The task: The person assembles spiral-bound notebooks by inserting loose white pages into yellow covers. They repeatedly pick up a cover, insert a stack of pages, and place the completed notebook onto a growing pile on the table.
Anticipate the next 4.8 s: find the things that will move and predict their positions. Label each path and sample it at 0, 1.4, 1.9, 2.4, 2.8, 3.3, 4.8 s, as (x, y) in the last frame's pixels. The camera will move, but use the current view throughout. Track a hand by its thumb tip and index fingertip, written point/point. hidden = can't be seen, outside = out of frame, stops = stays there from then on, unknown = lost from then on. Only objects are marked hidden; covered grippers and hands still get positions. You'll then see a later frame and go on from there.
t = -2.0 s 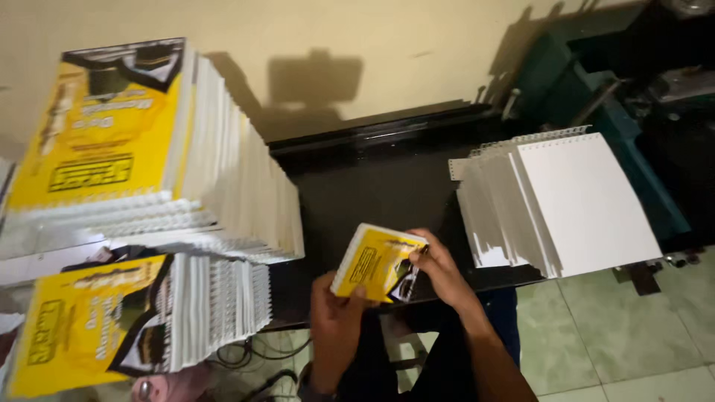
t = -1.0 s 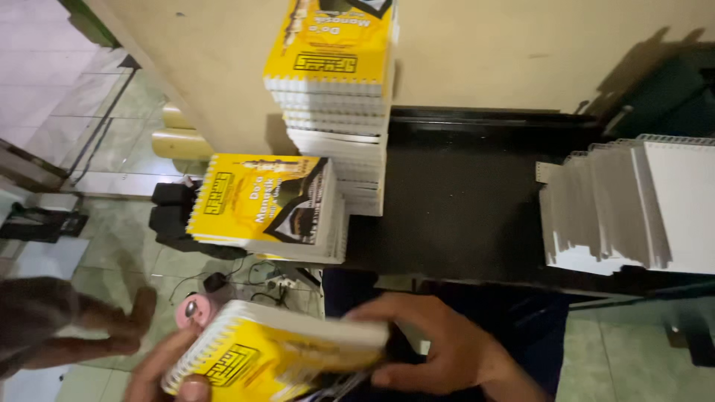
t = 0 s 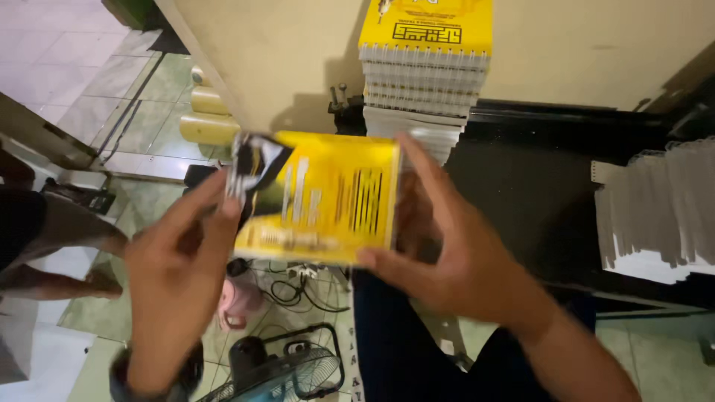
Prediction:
yellow spiral notebook: (316, 198) (319, 176) stops
spiral notebook with white page and yellow cover: hidden hidden outside (553, 219) (516, 192) (512, 197) (502, 216)
left hand: (231, 216)/(228, 177) (285, 305)/(281, 303) (495, 293)/(506, 298) (550, 189)/(532, 166) (515, 158)/(507, 153) (518, 155)/(508, 156) (522, 174)/(519, 180)
right hand: (367, 267)/(398, 140) (607, 185)/(660, 135) outside (608, 219)/(593, 209) (536, 160)/(533, 154) (534, 158)/(524, 157) (520, 175)/(516, 170)

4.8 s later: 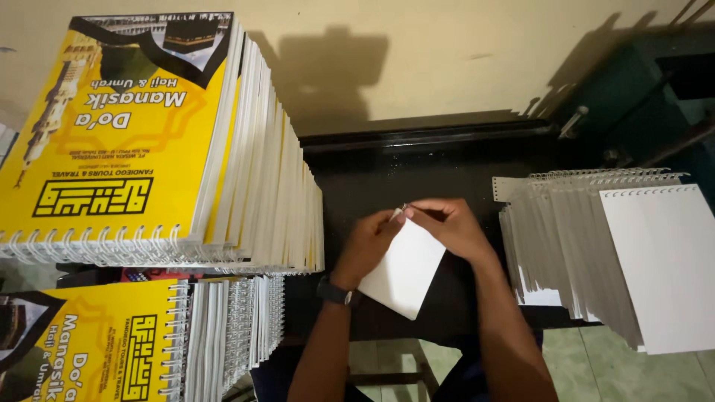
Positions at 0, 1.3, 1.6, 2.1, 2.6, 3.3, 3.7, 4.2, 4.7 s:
spiral notebook with white page and yellow cover: (402, 264) (405, 237) (405, 235) (404, 193) (406, 183) stops
left hand: (407, 223)/(410, 224) (384, 213)/(372, 189) (406, 291)/(393, 251) (394, 236)/(394, 216) (399, 226)/(393, 202) (397, 222)/(395, 195) stops
right hand: (409, 219)/(405, 212) (417, 203)/(416, 196) (421, 218)/(425, 195) (413, 241)/(410, 220) (414, 225)/(414, 208) (421, 226)/(420, 207) stops

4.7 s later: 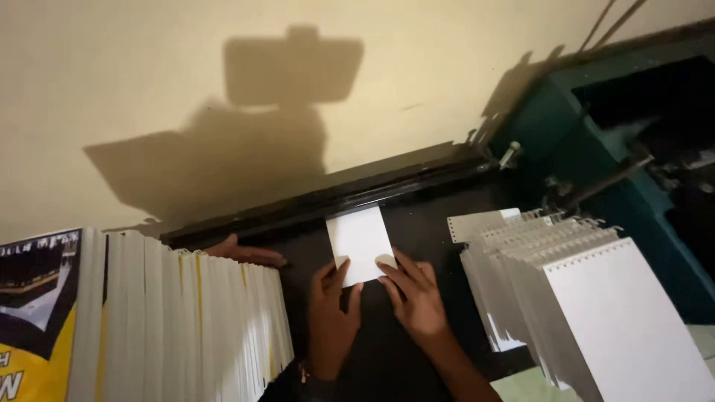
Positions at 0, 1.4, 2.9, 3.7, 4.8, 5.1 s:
spiral notebook with white page and yellow cover: (361, 246) (376, 264) (378, 264) (389, 253) (344, 265) (341, 268)
left hand: (360, 291)/(350, 268) (385, 332)/(367, 301) (346, 273)/(335, 262) (354, 270)/(343, 266) (325, 267)/(355, 248) (317, 263)/(356, 255)
right hand: (384, 286)/(381, 272) (384, 288)/(389, 271) (400, 268)/(414, 267) (408, 253)/(417, 250) (350, 338)/(352, 289) (370, 295)/(367, 276)

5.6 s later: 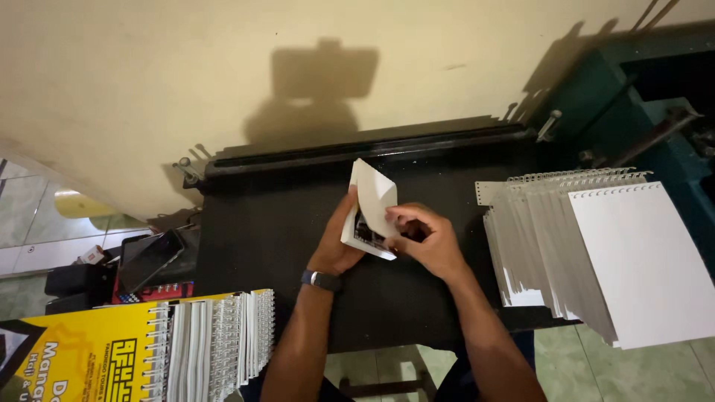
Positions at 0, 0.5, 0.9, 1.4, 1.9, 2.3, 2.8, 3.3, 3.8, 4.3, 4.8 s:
spiral notebook with white page and yellow cover: (371, 210) (385, 223) (383, 236) (402, 255) outside (24, 386) (81, 361) (124, 333) (114, 345) (106, 345) (120, 297)
stack of yellow spiral notebooks: (162, 349) (162, 349) (162, 349) (162, 349) (162, 349) (162, 349) (162, 349) (147, 332) (138, 342) (138, 340) (154, 300)
left hand: (353, 195)/(387, 198) (380, 213)/(408, 221) (378, 229)/(408, 239) (354, 288)/(367, 272) unknown
right hand: (386, 248)/(391, 216) (437, 202)/(497, 199) (412, 218)/(417, 202) (444, 226)/(439, 219) outside/(342, 352) outside/(47, 353) outside/(105, 330) (269, 322)/(235, 308) (252, 337)/(225, 318) (251, 337)/(224, 316) (268, 339)/(251, 297)

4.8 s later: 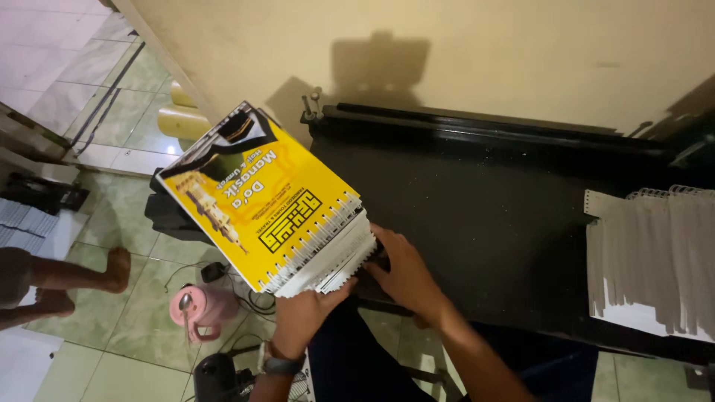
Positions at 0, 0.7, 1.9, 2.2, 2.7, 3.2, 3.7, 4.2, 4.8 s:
spiral notebook with white page and yellow cover: (257, 195) (283, 142) (294, 86) (313, 89) (318, 94) (322, 94) (321, 93) (317, 89) (323, 87)
stack of yellow spiral notebooks: (274, 210) (296, 170) (310, 125) (320, 125) (325, 129) stops
left hand: (348, 294)/(336, 275) (307, 269)/(331, 260) (301, 186)/(304, 182) (305, 185)/(309, 179) (299, 181)/(304, 173) (298, 170)/(305, 160) (284, 160)/(296, 147) (277, 147)/(293, 132) (286, 195)/(295, 188)
right hand: (368, 271)/(361, 230) (351, 258)/(368, 224) (395, 155)/(386, 144) (384, 158)/(373, 133) (392, 160)/(377, 140) (398, 162)/(386, 139) (395, 164)/(385, 137) (401, 160)/(391, 130) (400, 162)/(385, 144)

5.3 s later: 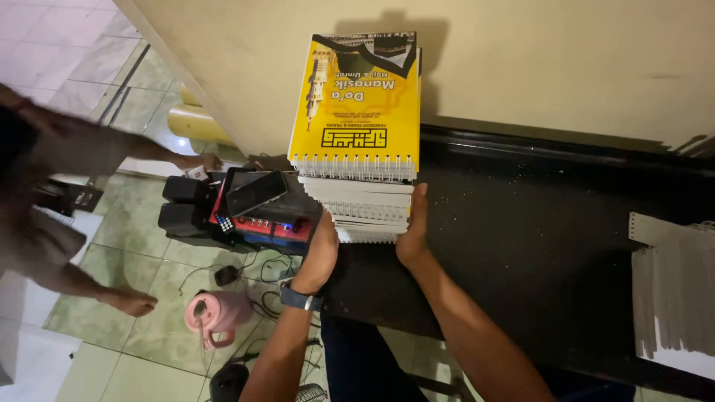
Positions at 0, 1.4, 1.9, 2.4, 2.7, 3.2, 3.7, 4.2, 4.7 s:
spiral notebook with white page and yellow cover: (357, 104) (343, 100) (348, 104) (358, 105) (345, 108) (353, 109) (364, 109) stops
stack of yellow spiral notebooks: (357, 143) (350, 152) (353, 153) (361, 152) (352, 157) (356, 156) stops
white spiral notebook: hidden hidden hidden hidden hidden hidden outside outside (519, 242)
left hand: (304, 221)/(321, 207) (300, 162)/(319, 142) (283, 131)/(315, 107) (305, 126)/(332, 99) (261, 87)/(294, 38) (277, 92)/(303, 45) (431, 303)/(427, 298) (633, 353)/(645, 284) (526, 208)/(522, 193)
right hand: (427, 195)/(400, 174) (417, 178)/(410, 134) (439, 147)/(419, 100) (434, 135)/(398, 88) (455, 101)/(425, 48) (459, 107)/(428, 50) unknown

